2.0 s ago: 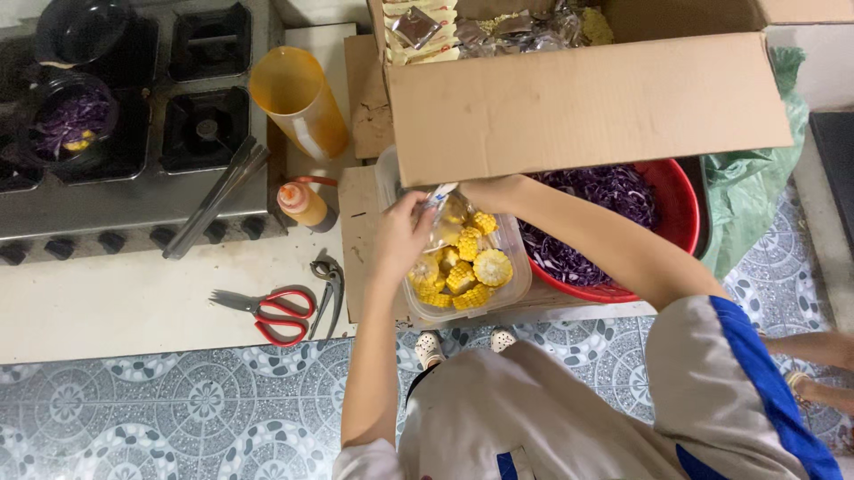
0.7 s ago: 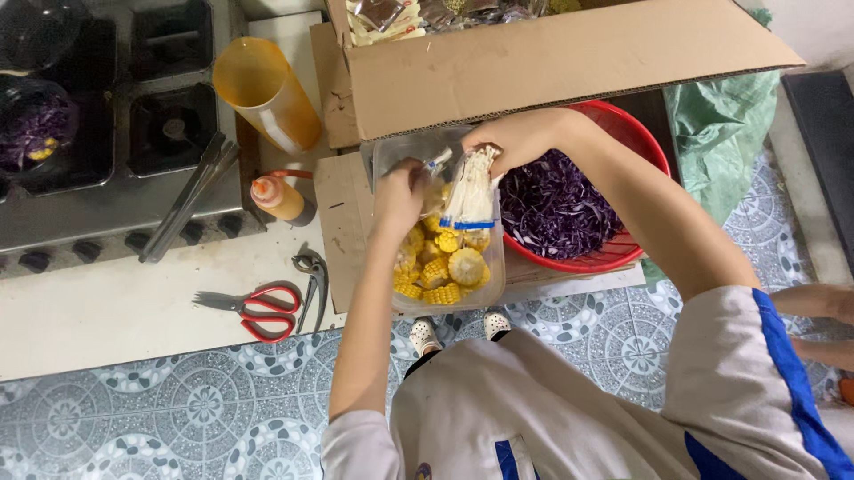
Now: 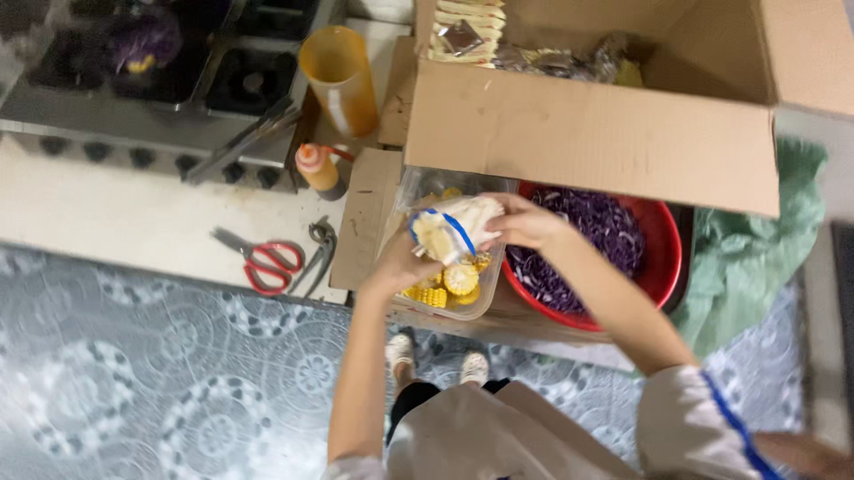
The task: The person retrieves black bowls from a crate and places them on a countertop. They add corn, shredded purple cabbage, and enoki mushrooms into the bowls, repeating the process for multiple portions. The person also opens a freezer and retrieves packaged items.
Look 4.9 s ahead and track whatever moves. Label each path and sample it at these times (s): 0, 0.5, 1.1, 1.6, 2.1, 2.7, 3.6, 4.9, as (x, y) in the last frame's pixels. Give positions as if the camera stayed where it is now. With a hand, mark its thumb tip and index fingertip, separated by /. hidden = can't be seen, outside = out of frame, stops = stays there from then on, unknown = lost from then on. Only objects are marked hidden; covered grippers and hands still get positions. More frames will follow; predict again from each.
enoki mushroom bag with blue strip: (451, 228) (299, 276) (113, 342) (44, 245) (75, 166) (95, 124) (134, 120) (147, 105)
small clear mushroom packet: (444, 222) (422, 219) stops
bunch of enoki mushrooms: hidden hidden hidden hidden hidden hidden (107, 72) (226, 91)
left hand: (447, 263)/(437, 213) (334, 272)/(312, 261) (171, 335)/(138, 312) (74, 248)/(57, 220) (103, 178)/(104, 150) (121, 147)/(131, 119) (148, 125)/(149, 107) (157, 106)/(144, 90)
right hand: (489, 226)/(470, 206) (356, 266)/(338, 246) (110, 352)/(91, 330) (45, 235)/(44, 226) (68, 155)/(75, 148) (88, 114)/(94, 109) (141, 77)/(148, 73) (238, 78)/(251, 78)

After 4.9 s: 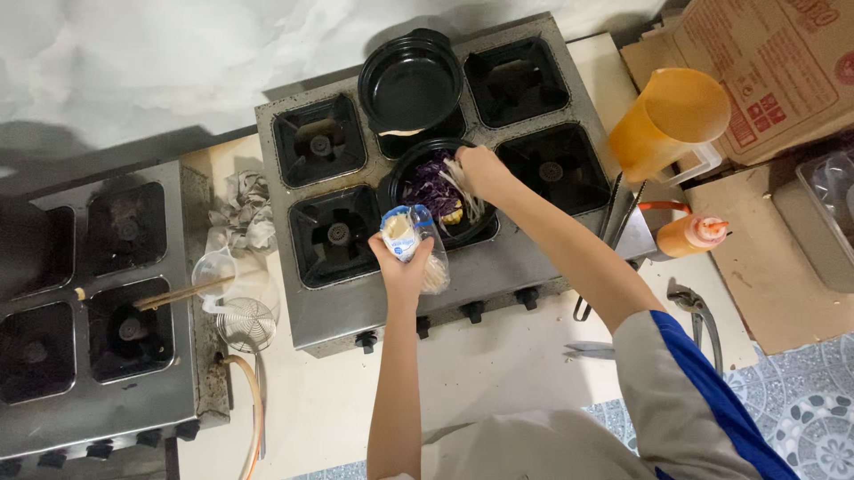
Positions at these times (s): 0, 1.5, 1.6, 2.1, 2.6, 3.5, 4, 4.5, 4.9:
enoki mushroom bag with blue strip: (412, 244) (411, 253) (411, 256) (422, 277) (535, 292) outside outside (387, 331) (387, 331)
left hand: (429, 240)/(396, 228) (420, 250)/(402, 235) (420, 251)/(401, 235) (422, 266)/(411, 253) (509, 275)/(513, 251) outside/(827, 271) (807, 251)/(766, 227) (778, 275)/(747, 245) (803, 340)/(745, 309)
right hand: (453, 166)/(462, 159) (474, 146)/(480, 143) (470, 163)/(473, 161) (470, 204)/(469, 201) (525, 322)/(533, 289) outside outside outside outside/(831, 205)

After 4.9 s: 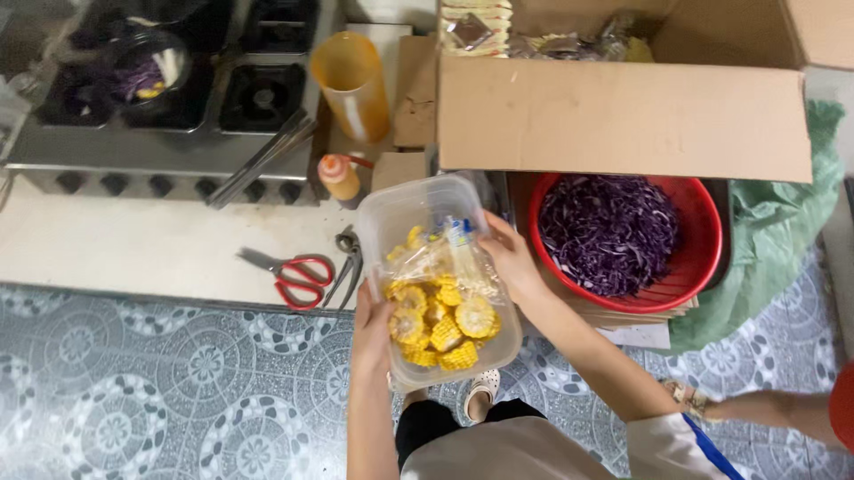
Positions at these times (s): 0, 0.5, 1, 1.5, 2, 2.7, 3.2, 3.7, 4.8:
clear plastic tub of corn: (438, 280) (299, 335) (178, 344) (95, 280) (49, 245) (48, 256) outside outside hidden
left hand: (391, 304)/(373, 272) (266, 360)/(254, 330) (151, 374)/(149, 353) (84, 308)/(86, 295) (39, 251)/(45, 237) (48, 230)/(55, 228) (23, 229)/(7, 210) (166, 312)/(177, 280) (430, 276)/(436, 256)
right hand: (480, 238)/(477, 214) (339, 270)/(341, 246) (227, 282)/(223, 264) (141, 237)/(139, 223) (132, 218)/(141, 206) (126, 240)/(149, 226) (114, 234)/(122, 225) (204, 299)/(203, 291) (464, 245)/(465, 233)

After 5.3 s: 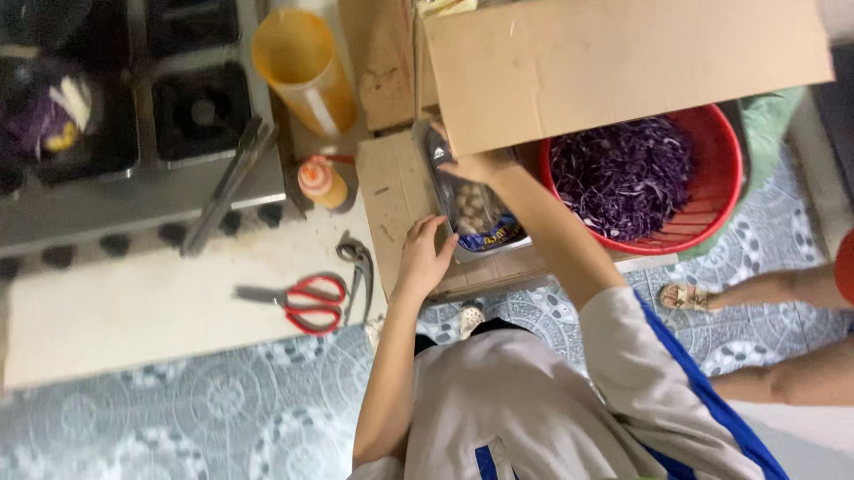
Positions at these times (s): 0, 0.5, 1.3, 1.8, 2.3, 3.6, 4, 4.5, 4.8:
left hand: (455, 236)/(442, 216) (462, 236)/(447, 217) outside outside outside outside outside outside outside
right hand: (443, 166)/(436, 121) (468, 200)/(467, 187) outside outside outside outside outside outside outside

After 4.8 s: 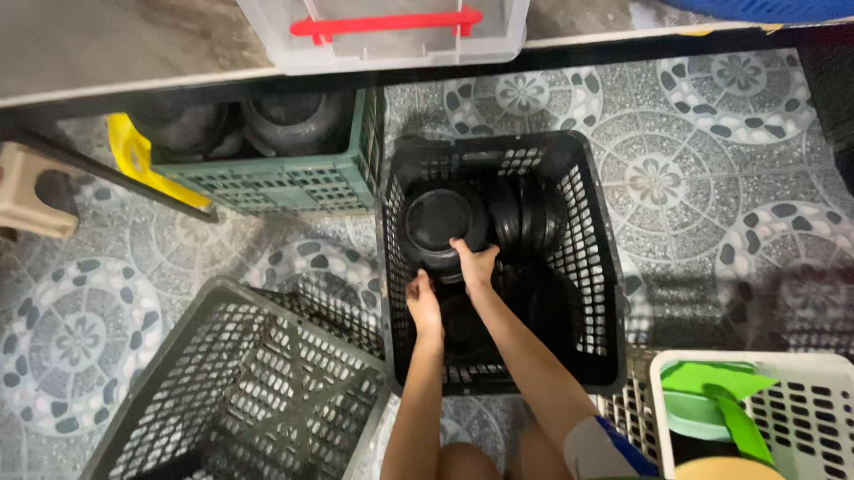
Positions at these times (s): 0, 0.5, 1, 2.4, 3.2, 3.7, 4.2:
black bowl: (443, 224) (468, 268) (415, 320) (438, 325) (558, 342) hidden hidden
black bowl: (506, 216) (506, 216) (499, 210) (490, 213) (800, 289) hidden hidden
left hand: (417, 252)/(426, 259) (416, 271)/(430, 265) (380, 328)/(392, 327) (428, 307)/(433, 335) (539, 359)/(506, 348) unknown
right hand: (447, 222)/(486, 224) (506, 277)/(494, 250) (472, 263)/(469, 249) (468, 246)/(465, 234) (770, 421)/(798, 372) unknown

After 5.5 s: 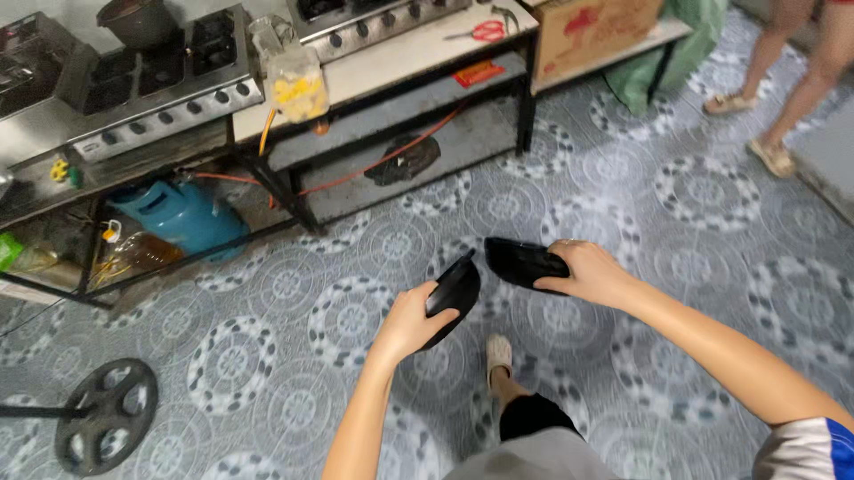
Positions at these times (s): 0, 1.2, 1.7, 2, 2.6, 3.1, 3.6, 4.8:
black bowl: (448, 299) outside outside outside (313, 19) (313, 8) stops
black bowl: (526, 263) outside outside outside outside outside outside hidden
metal tongs: hidden hidden outside outside outside (449, 1) (451, 57) (407, 56)
left hand: (454, 309)/(443, 293) outside outside (344, 2)/outside (340, 36)/(337, 31) (347, 31)/(333, 17) (410, 59)/(404, 57) (291, 137)/(284, 131)
right hand: (538, 285)/(552, 265) outside (422, 4)/outside (422, 10)/(425, 3) (412, 2)/outside (450, 30)/(462, 16) (462, 81)/(465, 70) (301, 135)/(289, 132)

